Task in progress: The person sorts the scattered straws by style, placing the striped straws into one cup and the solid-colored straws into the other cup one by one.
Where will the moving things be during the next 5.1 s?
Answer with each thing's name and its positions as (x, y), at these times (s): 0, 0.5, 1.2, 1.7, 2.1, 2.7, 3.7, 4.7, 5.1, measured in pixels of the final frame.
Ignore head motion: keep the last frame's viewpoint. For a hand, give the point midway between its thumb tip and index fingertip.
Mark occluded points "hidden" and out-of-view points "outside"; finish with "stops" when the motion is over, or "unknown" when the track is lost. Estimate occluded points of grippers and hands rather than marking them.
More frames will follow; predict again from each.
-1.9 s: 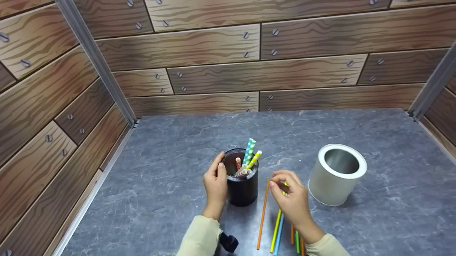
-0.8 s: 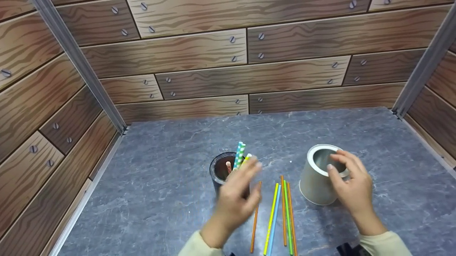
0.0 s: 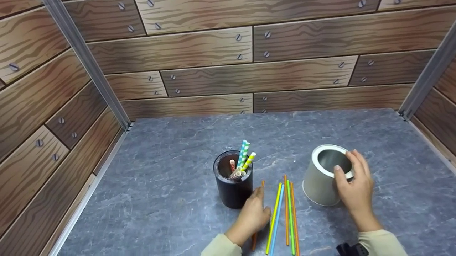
orange straw: (259, 216) (260, 216) (266, 219) (265, 218) (265, 219) (272, 221) (284, 192) (294, 150) (298, 146)
left hand: (270, 198) (270, 200) (272, 205) (274, 202) (274, 202) (281, 205) (288, 180) (292, 144) (297, 144)

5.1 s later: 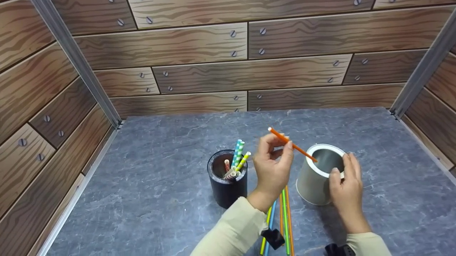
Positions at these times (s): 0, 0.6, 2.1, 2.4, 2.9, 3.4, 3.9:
orange straw: (294, 146) (305, 157) (317, 166) stops
left hand: (293, 144) (304, 155) (316, 168) (304, 169) (279, 192) (275, 202) (274, 201)

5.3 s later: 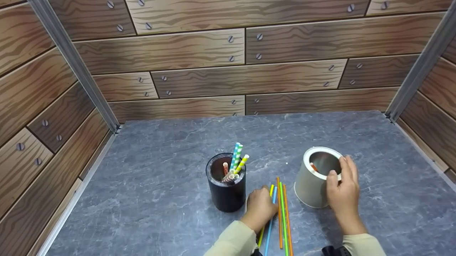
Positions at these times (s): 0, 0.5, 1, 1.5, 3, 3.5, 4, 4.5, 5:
yellow straw: (266, 220) (265, 222) (263, 218) (270, 215) (286, 184) (283, 171) (287, 166) (291, 166) (294, 166)
left hand: (277, 203) (275, 203) (274, 203) (278, 196) (284, 174) (279, 166) (282, 166) (289, 166) (291, 166)

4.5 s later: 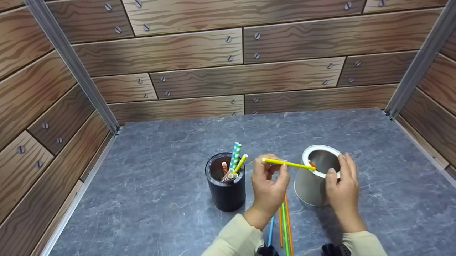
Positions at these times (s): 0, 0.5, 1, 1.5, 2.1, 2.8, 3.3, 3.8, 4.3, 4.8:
yellow straw: (289, 164) (292, 164) (299, 165) (312, 168) stops
left hand: (287, 165) (289, 165) (296, 166) (305, 170) (302, 173) (288, 182) (281, 192) (280, 198) stops

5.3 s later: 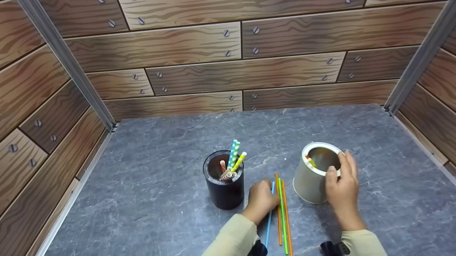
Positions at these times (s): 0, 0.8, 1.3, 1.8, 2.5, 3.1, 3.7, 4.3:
blue straw: (270, 217) (270, 216) (272, 215) (275, 210) (278, 196) (284, 182) (285, 172) (285, 162)
left hand: (277, 196) (276, 195) (275, 192) (276, 185) (275, 173) (279, 164) (277, 159) (276, 160)

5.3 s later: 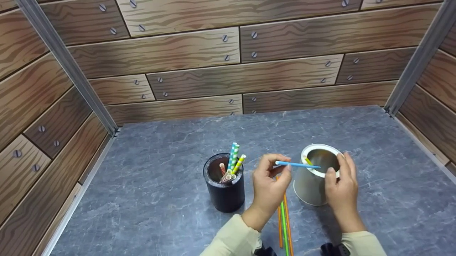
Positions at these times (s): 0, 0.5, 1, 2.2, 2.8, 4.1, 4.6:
blue straw: (299, 165) (308, 167) (311, 169) (339, 170) stops
left hand: (293, 166) (301, 167) (305, 171) (298, 178) (283, 187) (278, 194) (278, 195)

